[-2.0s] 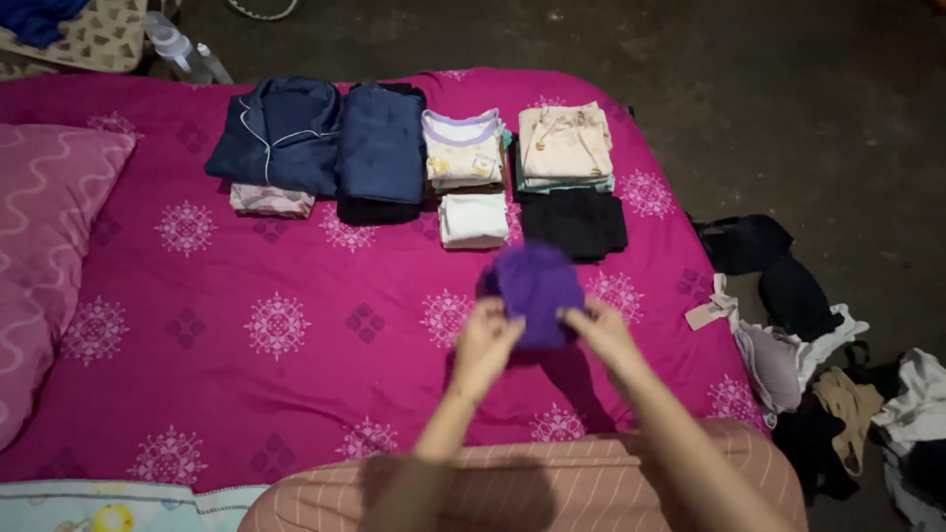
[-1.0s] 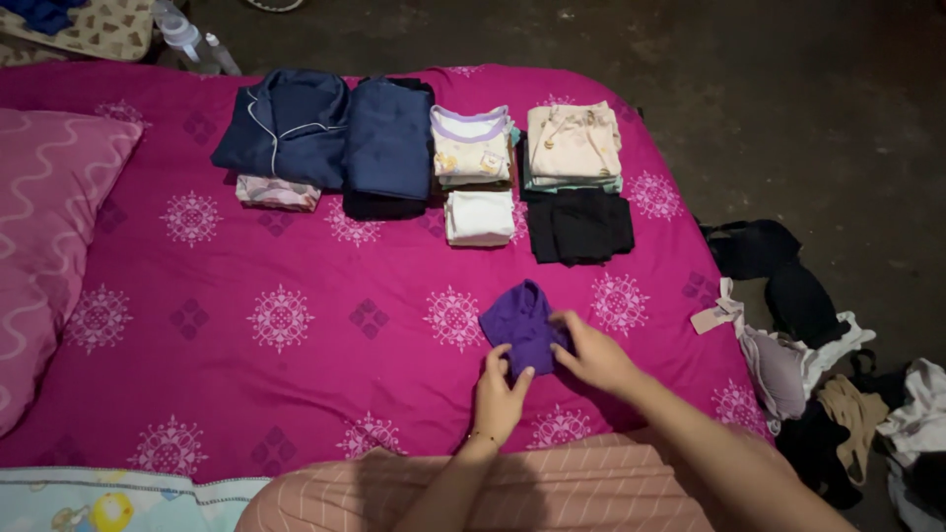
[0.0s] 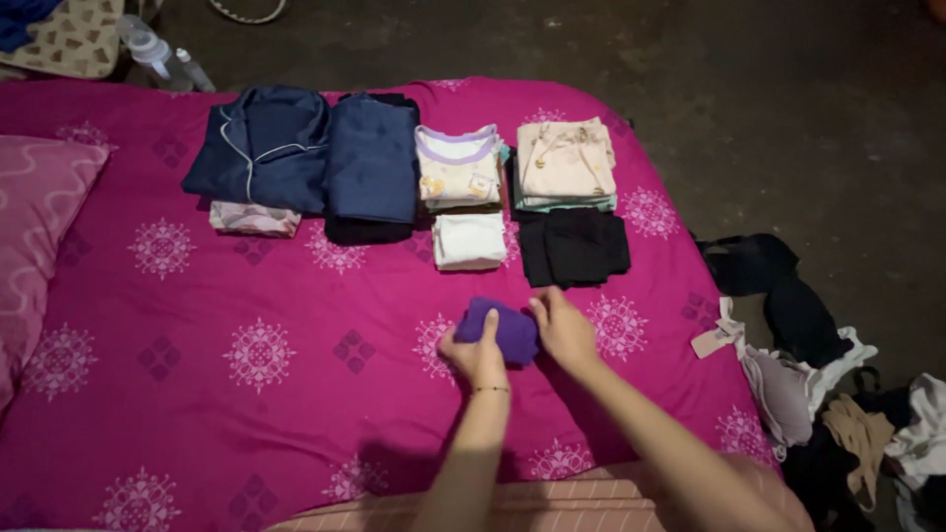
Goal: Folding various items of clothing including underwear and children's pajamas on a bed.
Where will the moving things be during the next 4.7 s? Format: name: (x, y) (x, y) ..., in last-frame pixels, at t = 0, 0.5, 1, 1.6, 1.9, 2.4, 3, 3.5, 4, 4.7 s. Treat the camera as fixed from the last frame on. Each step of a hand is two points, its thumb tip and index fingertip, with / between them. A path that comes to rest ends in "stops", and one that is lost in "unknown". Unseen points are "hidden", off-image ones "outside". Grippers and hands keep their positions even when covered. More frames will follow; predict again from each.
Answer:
purple underwear: (500, 330) (579, 302) (635, 246) (642, 231) (650, 242) stops
black bra: (779, 287) (779, 287) (779, 287) (779, 287) (779, 287) (772, 273) (841, 247) (734, 346) (609, 428) (568, 377)
left hand: (488, 313)/(458, 329) (513, 323)/(497, 310) (560, 387)/(530, 344) (559, 382)/(521, 342) (556, 381)/(521, 340) (551, 382)/(516, 341) (558, 376)/(523, 335) (664, 387)/(656, 332) (588, 448)/(588, 403) (545, 361)/(536, 346)
right hand: (530, 309)/(540, 310) (589, 287)/(579, 297) (643, 234)/(654, 238) (618, 256)/(628, 226) (726, 283)/(734, 273) (774, 337)/(813, 313) outside (846, 289)/(831, 282) (697, 311)/(669, 318) (584, 351)/(573, 344)

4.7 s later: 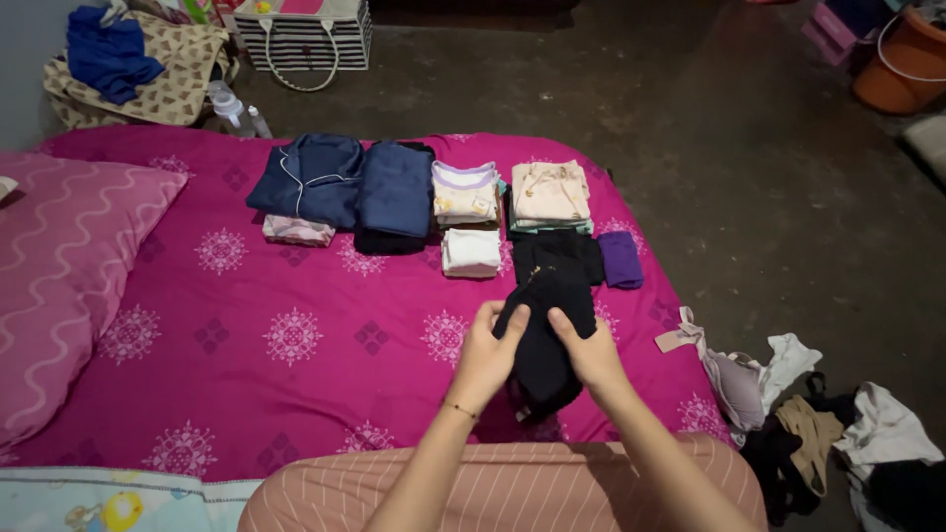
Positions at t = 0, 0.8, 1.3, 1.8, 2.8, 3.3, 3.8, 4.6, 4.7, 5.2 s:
purple underwear: (621, 259) (621, 259) (621, 259) (621, 259) (621, 259) (621, 259) (621, 259) (617, 254) (609, 275) (636, 282)
black bra: (544, 340) (528, 329) (552, 337) (556, 327) (559, 307) (565, 366) (588, 343) (575, 347) (582, 347) (606, 305)
left hand: (522, 309)/(517, 309) (481, 283)/(512, 289) (514, 299)/(518, 292) (593, 351)/(539, 302) (484, 304)/(543, 364) (539, 335)/(559, 339) (528, 293)/(584, 311) (550, 328)/(557, 328) (557, 326)/(563, 327) (589, 282)/(589, 280)
right hand: (555, 316)/(549, 318) (554, 280)/(530, 301) (584, 282)/(558, 297) (592, 279)/(592, 295) (574, 289)/(591, 270) (584, 338)/(590, 326) (599, 309)/(595, 305) (610, 249)/(614, 259) (608, 268)/(603, 284) (629, 275)/(624, 278)

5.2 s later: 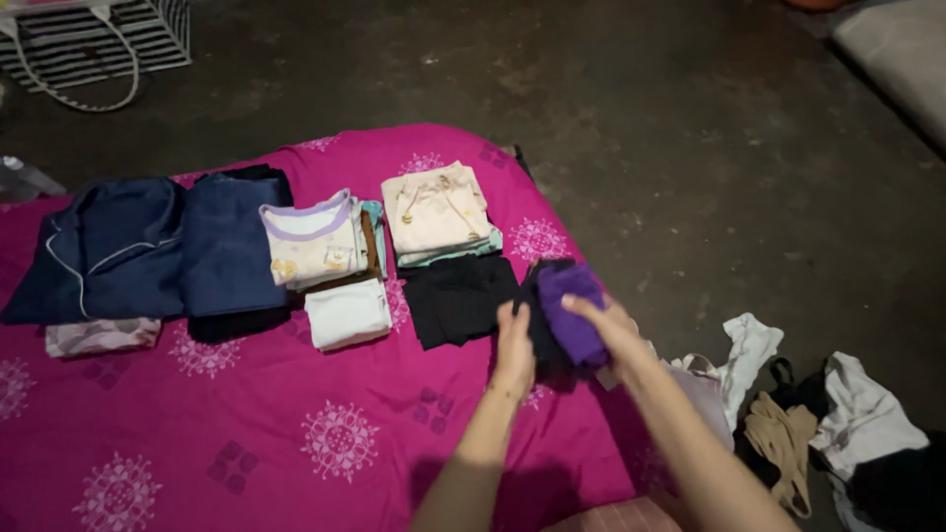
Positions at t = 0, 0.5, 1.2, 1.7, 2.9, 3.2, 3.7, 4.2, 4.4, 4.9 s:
purple underwear: (573, 312) (550, 246) (548, 251) (560, 246) (563, 242) (553, 259) (542, 253) (534, 252) (540, 252) (544, 268)
black bra: (545, 335) (524, 262) (520, 251) (581, 290) (554, 276) (536, 287) (526, 283) (519, 276) (562, 283) (556, 308)
small white tank top: (746, 355) (746, 355) (746, 355) (746, 355) (677, 367) (645, 385) (645, 385) (645, 385) (645, 385) (651, 414)
left hand: (521, 309)/(523, 300) (583, 282)/(576, 238) (574, 277)/(576, 250) (583, 284)/(580, 248) (499, 313)/(480, 292) (514, 325)/(507, 308) (536, 297)/(521, 273) (549, 296)/(533, 266) (550, 299)/(531, 260) (548, 355)/(527, 317)
right hand: (564, 304)/(562, 299) (553, 264)/(556, 254) (567, 267)/(565, 262) (596, 311)/(617, 298) (672, 315)/(692, 309) (559, 255)/(577, 235) (548, 240)/(562, 242) (556, 242)/(570, 237) (617, 285)/(626, 270) (681, 400)/(694, 374)

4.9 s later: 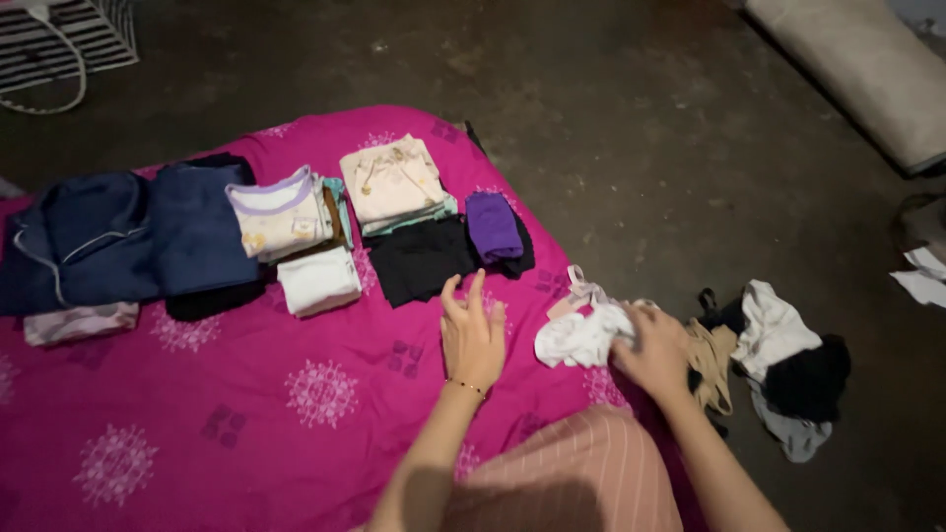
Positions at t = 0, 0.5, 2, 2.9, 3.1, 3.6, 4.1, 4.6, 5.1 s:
small white tank top: (587, 335) (499, 382) outside (374, 531) (426, 490) (370, 508) outside outside outside
left hand: (500, 305)/(478, 273) (444, 336)/(476, 328) (385, 388)/(363, 386) (390, 413)/(448, 413) (420, 455)/(398, 447) (322, 458)/(328, 441) (231, 430)/(238, 422) (163, 465)/(154, 443) (109, 473)/(98, 454)
right hand: (624, 337)/(633, 313) (566, 303)/(556, 307) (437, 379)/(460, 369) (462, 332)/(468, 321) (509, 282)/(498, 291) (507, 409)/(533, 377) (515, 316)/(486, 328) (642, 366)/(625, 403) (528, 265)/(527, 271)

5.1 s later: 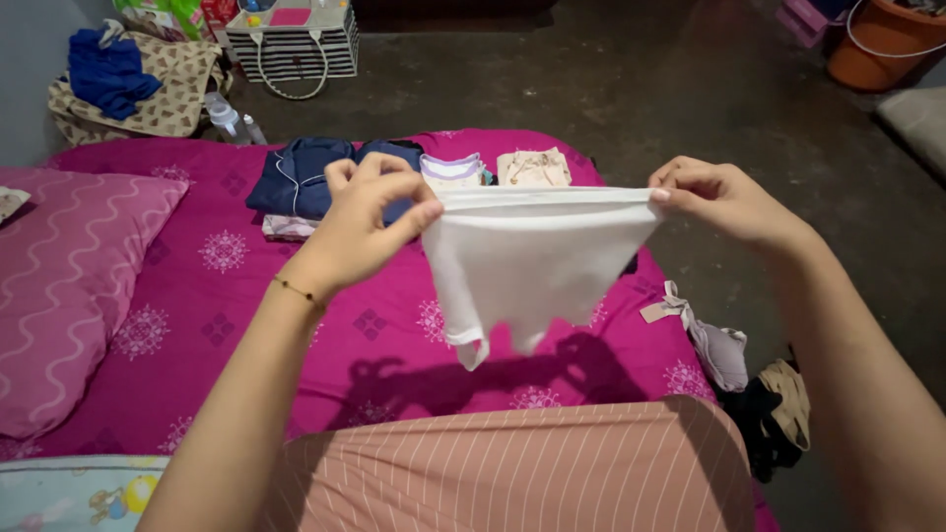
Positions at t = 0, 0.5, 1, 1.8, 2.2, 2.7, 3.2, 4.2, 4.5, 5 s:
small white tank top: (532, 259) (529, 272) (553, 328) (534, 293) (527, 268) (500, 228) (497, 357) (485, 316) (486, 308) (507, 300)
left hand: (438, 220)/(424, 218) (419, 218)/(416, 213) (564, 267)/(562, 237) (491, 217)/(493, 229) (406, 177)/(405, 199) (422, 204)/(408, 199) (433, 428)/(432, 406) (451, 334)/(444, 351) (437, 319)/(440, 323) (446, 272)/(435, 262)
right hand: (662, 200)/(657, 210) (642, 240)/(640, 250) (573, 256)/(563, 251) (599, 274)/(584, 275) (652, 234)/(650, 245) (611, 223)/(617, 216) (586, 393)/(579, 386) (530, 331)/(540, 338) (538, 317)/(541, 319) (573, 257)/(591, 259)

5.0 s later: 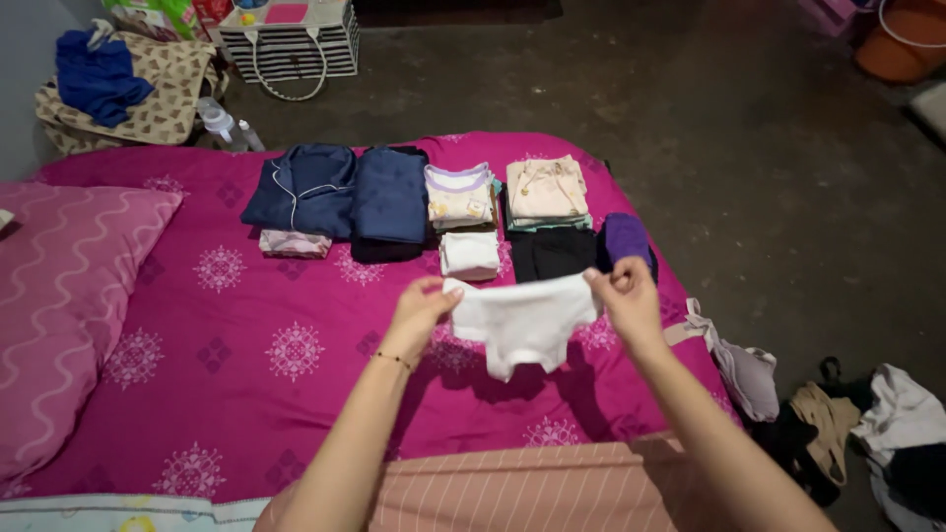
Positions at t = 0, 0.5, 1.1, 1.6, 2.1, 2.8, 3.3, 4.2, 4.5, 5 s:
small white tank top: (523, 319) (526, 286) (527, 305) (534, 321) (520, 350) (517, 373) (523, 337) (510, 363) (514, 368) (505, 360)
left hand: (458, 291)/(446, 279) (450, 270)/(443, 241) (448, 283)/(451, 251) (459, 276)/(461, 286) (507, 299)/(503, 301) (528, 336)/(519, 316) (506, 302)/(505, 297) (514, 360)/(506, 349) (513, 312)/(498, 302) (530, 352)/(528, 329)
right hand: (594, 273)/(613, 275) (615, 272)/(611, 241) (615, 290)/(605, 267) (602, 288)/(626, 298) (557, 328)/(536, 327) (526, 326)/(535, 307) (559, 336)/(545, 277) (540, 399)/(532, 384) stops

